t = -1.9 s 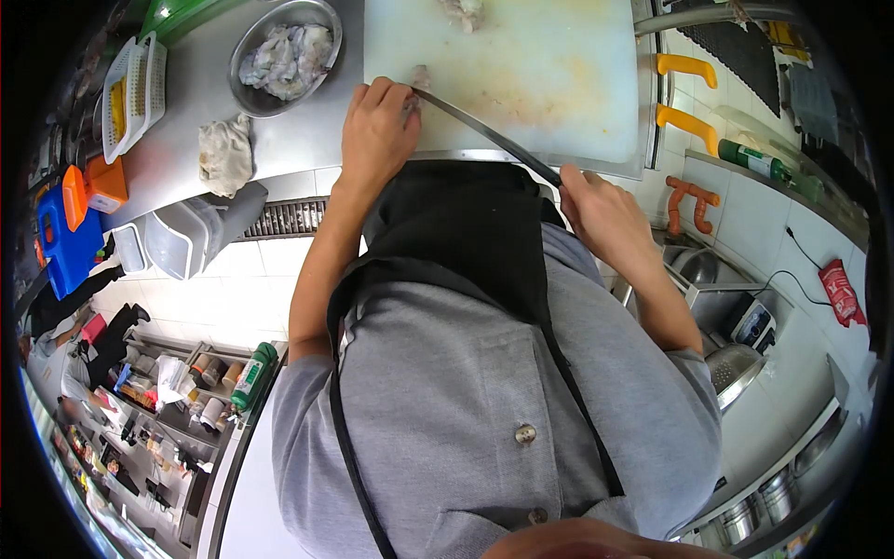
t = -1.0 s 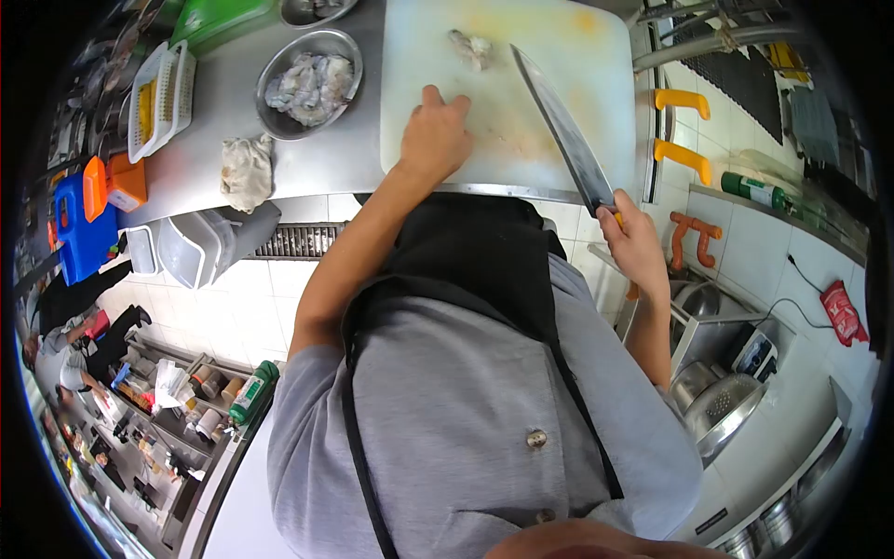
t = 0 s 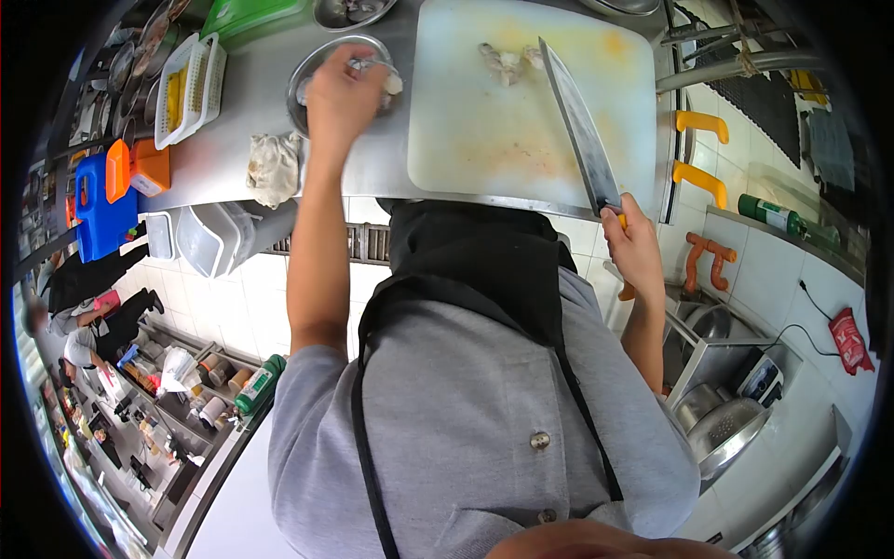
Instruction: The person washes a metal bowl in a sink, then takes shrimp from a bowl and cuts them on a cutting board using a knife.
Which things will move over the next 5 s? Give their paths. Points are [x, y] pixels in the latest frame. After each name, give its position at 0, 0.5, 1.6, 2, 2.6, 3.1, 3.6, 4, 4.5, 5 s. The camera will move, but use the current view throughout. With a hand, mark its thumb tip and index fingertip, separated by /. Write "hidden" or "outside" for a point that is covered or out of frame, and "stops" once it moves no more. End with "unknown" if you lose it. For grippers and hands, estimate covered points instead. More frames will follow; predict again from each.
yellow-handled chef's knife: [591, 154] [581, 172] [545, 195] [547, 191] [595, 184] [611, 170] [588, 174] [556, 179] [539, 194] [561, 202]
raw shrimp: [383, 78] [507, 118] [478, 136] [462, 137] [467, 149] [467, 149] [464, 152] [478, 140] [471, 141] [450, 145]
left hand: [388, 74]/[376, 59] [495, 113]/[500, 92] [471, 133]/[467, 126] [458, 130]/[455, 118] [524, 107]/[530, 95] [454, 52]/[445, 47] [441, 149]/[462, 136] [475, 156]/[471, 138] [472, 154]/[468, 143] [451, 155]/[447, 135]
right hand: [603, 212]/[617, 218] [594, 225]/[606, 230] [579, 248]/[587, 240] [584, 239]/[589, 230] [605, 234]/[604, 239] [614, 218]/[612, 224] [597, 218]/[605, 230] [587, 228]/[597, 229] [578, 244]/[584, 234] [602, 249]/[611, 246]

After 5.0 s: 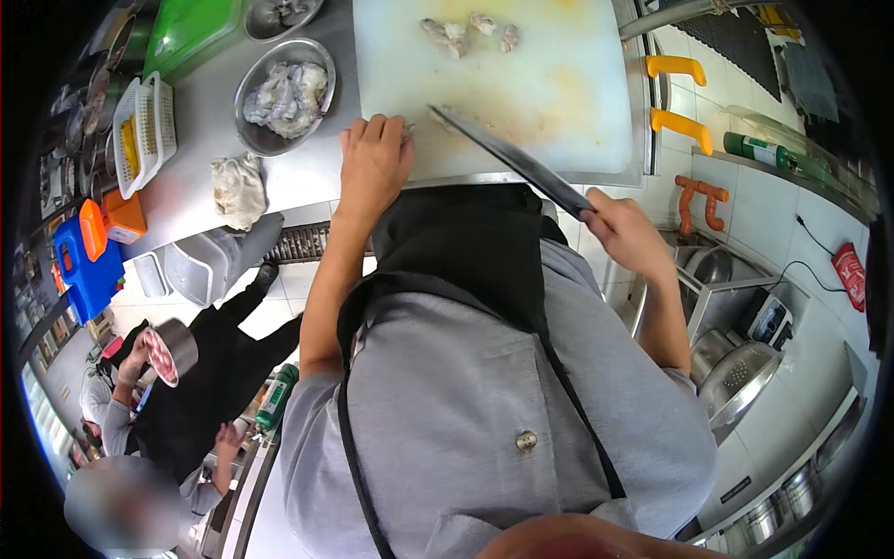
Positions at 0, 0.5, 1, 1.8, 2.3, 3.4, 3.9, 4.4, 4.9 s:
yellow-handled chef's knife: [534, 170] [588, 137] [554, 116] [546, 128] [518, 143] [536, 160] [577, 136] [535, 142] [522, 157]
raw shrimp: [408, 131] [495, 73] [511, 27] stops
raw shrimp: hidden hidden hidden [385, 77] [409, 97] [426, 104] [402, 118] [413, 121] [426, 115]
left hand: [409, 142]/[401, 123] [502, 87]/[500, 61] [304, 89]/[296, 76] [360, 75]/[357, 77] [412, 111]/[399, 90] [421, 107]/[421, 96] [379, 40]/[376, 28] [399, 141]/[407, 118] [425, 129]/[419, 111]
right hand: [586, 214]/[594, 209] [606, 189]/[615, 196] [584, 164]/[596, 175] [570, 177]/[583, 183] [548, 186]/[561, 187] [577, 205]/[584, 200] [593, 191]/[603, 198] [568, 191]/[580, 192] [561, 200]/[572, 197]

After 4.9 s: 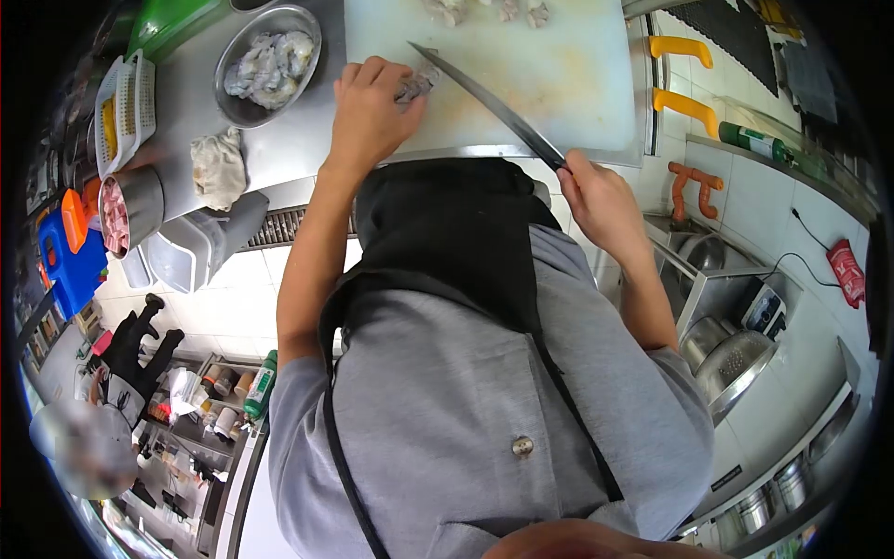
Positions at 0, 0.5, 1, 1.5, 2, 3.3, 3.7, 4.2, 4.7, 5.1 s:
yellow-handled chef's knife: [520, 127] [479, 117] [556, 133] [591, 131] [594, 114] [529, 72] [525, 131] [549, 147] [598, 142] [570, 119]
raw shrimp: [418, 82] [419, 76] [415, 76] outside [484, 1] hidden hidden hidden hidden hidden
raw shrimp: hidden hidden hidden hidden hidden [430, 77] [438, 73] [427, 72] [405, 75] [405, 75]
left hand: [416, 97]/[410, 77] [416, 93]/[412, 81] [410, 85]/[413, 56] [472, 19]/[476, 3] [465, 86]/[468, 67] [414, 90]/[412, 68] [439, 76]/[436, 67] [425, 75]/[423, 68] [489, 94]/[496, 82] outside
right hand: [562, 174]/[573, 171] [528, 164]/[536, 154] [590, 191]/[602, 193] [601, 188]/[607, 199] [606, 166]/[611, 179] [556, 124]/[566, 123] [567, 181]/[576, 175] [591, 193]/[597, 188] [617, 198]/[624, 208] [597, 178]/[605, 188]

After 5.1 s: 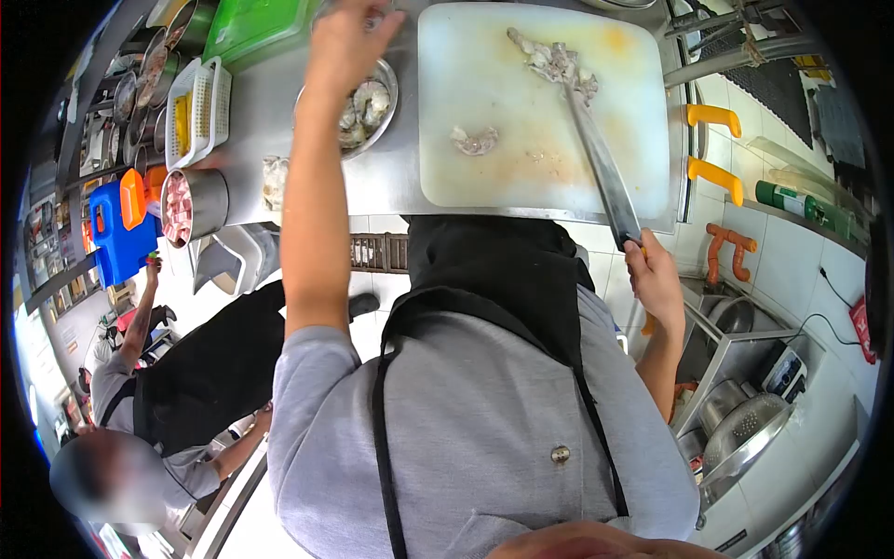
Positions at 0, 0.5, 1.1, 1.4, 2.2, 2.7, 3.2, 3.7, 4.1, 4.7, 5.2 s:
yellow-handled chef's knife: [610, 189] [596, 192] [575, 216] [562, 202] [631, 206] [619, 194] [611, 193] [584, 209] [580, 195] [617, 209] [623, 201]
raw shrimp: [475, 143] [484, 146] [504, 142] [499, 142] [569, 84] [563, 62] hidden hidden hidden hidden hidden
raw shrimp: hidden hidden hidden hidden hidden hidden [457, 78] [514, 130] [513, 135] [500, 133] [488, 131]
left hand: [402, 27]/[393, 17] [479, 159]/[482, 139] [497, 153]/[496, 143] [490, 153]/[489, 141] [570, 101]/[566, 70] [369, 94]/[376, 79] [454, 75]/[439, 73] [514, 140]/[512, 127] [513, 139]/[512, 136] [527, 130]/[527, 122] [449, 40]/[439, 32]
right hand: [630, 245]/[636, 254] [613, 242]/[622, 249] [608, 264]/[616, 259] [595, 248]/[602, 242] [645, 264]/[650, 272] [636, 248]/[645, 256] [628, 247]/[637, 252] [610, 254]/[618, 254] [611, 241]/[618, 237] [631, 258]/[639, 268] [635, 257]/[641, 268]

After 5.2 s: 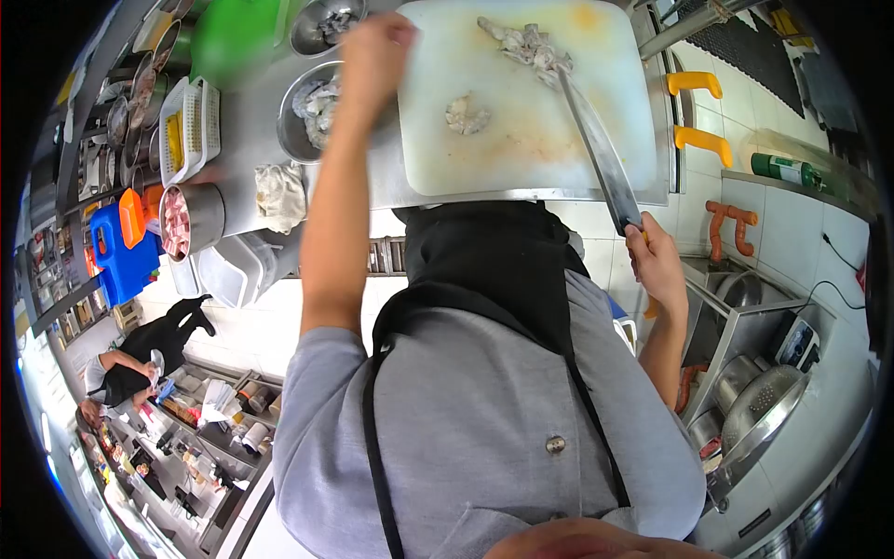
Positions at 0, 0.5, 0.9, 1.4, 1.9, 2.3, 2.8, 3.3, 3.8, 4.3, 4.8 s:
yellow-handled chef's knife: [609, 173] [597, 159] [582, 160] [571, 183] [564, 175] [614, 194] [620, 197] [619, 177] [608, 163] [581, 178] [557, 154]
raw shrimp: [467, 116] [467, 116] [472, 119] [480, 124] [483, 127] [492, 121] [513, 112] [546, 66] hidden hidden hidden
raw shrimp: hidden hidden hidden hidden hidden hidden hidden hidden [368, 47] [499, 111] [493, 114]
left hand: [418, 33]/[408, 27] [425, 126]/[447, 108] [453, 122]/[471, 108] [484, 138]/[481, 122] [477, 141]/[477, 126] [477, 126]/[481, 114] [501, 115]/[511, 102] [389, 42]/[385, 20] [372, 56]/[357, 35] [494, 119]/[492, 107] [493, 118]/[487, 111]
right hand: [628, 229]/[635, 239] [622, 213]/[631, 218] [608, 212]/[621, 217] [615, 226]/[625, 223] [608, 216]/[612, 209] [650, 243]/[658, 244] [648, 248]/[657, 257] [643, 227]/[649, 240] [633, 220]/[643, 226] [613, 223]/[624, 223] [600, 196]/[605, 193]

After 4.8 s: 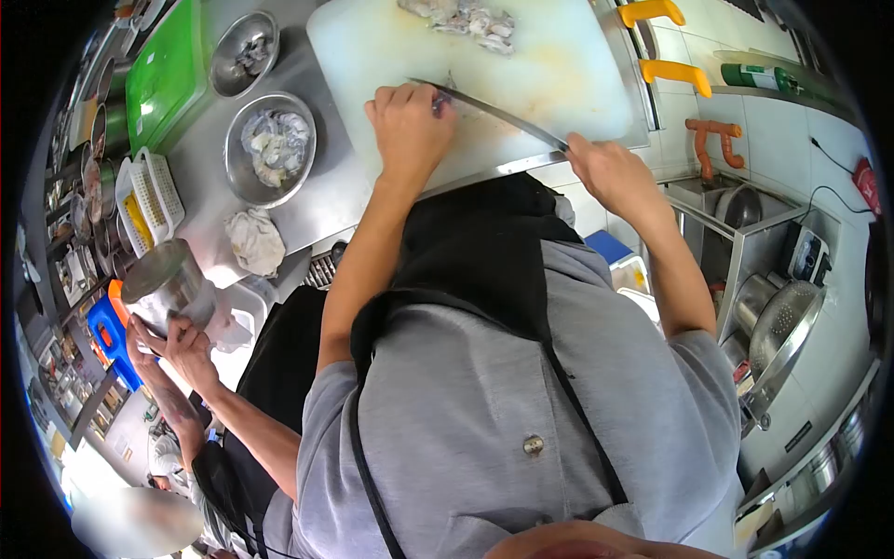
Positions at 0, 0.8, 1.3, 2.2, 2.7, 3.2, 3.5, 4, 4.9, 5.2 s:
yellow-handled chef's knife: [520, 123] [587, 132] [564, 124] [545, 143] [564, 147] [599, 144] [597, 140] [575, 130] [558, 138] [560, 139]
raw shrimp: [440, 101] [413, 115] [415, 117] [440, 98] [406, 110] [459, 99] [400, 14] [398, 29] stops
raw shrimp: hidden hidden hidden hidden hidden hidden hidden [260, 143] [463, 110] [461, 110]
left hand: [441, 104]/[434, 97] [341, 51]/[332, 47] [401, 133]/[404, 107] [439, 115]/[437, 100] [414, 112]/[406, 104] [449, 98]/[461, 82] [394, 37]/[387, 15] [250, 151]/[249, 135] [465, 114]/[460, 104] [461, 115]/[456, 106]
right hand: [576, 158]/[582, 152] [623, 184]/[633, 197] [603, 175]/[613, 183] [596, 180]/[603, 174] [615, 180]/[622, 176] [637, 193]/[650, 202] [633, 191]/[644, 199] [617, 176]/[631, 184] [607, 171]/[616, 167] [605, 171]/[612, 164]

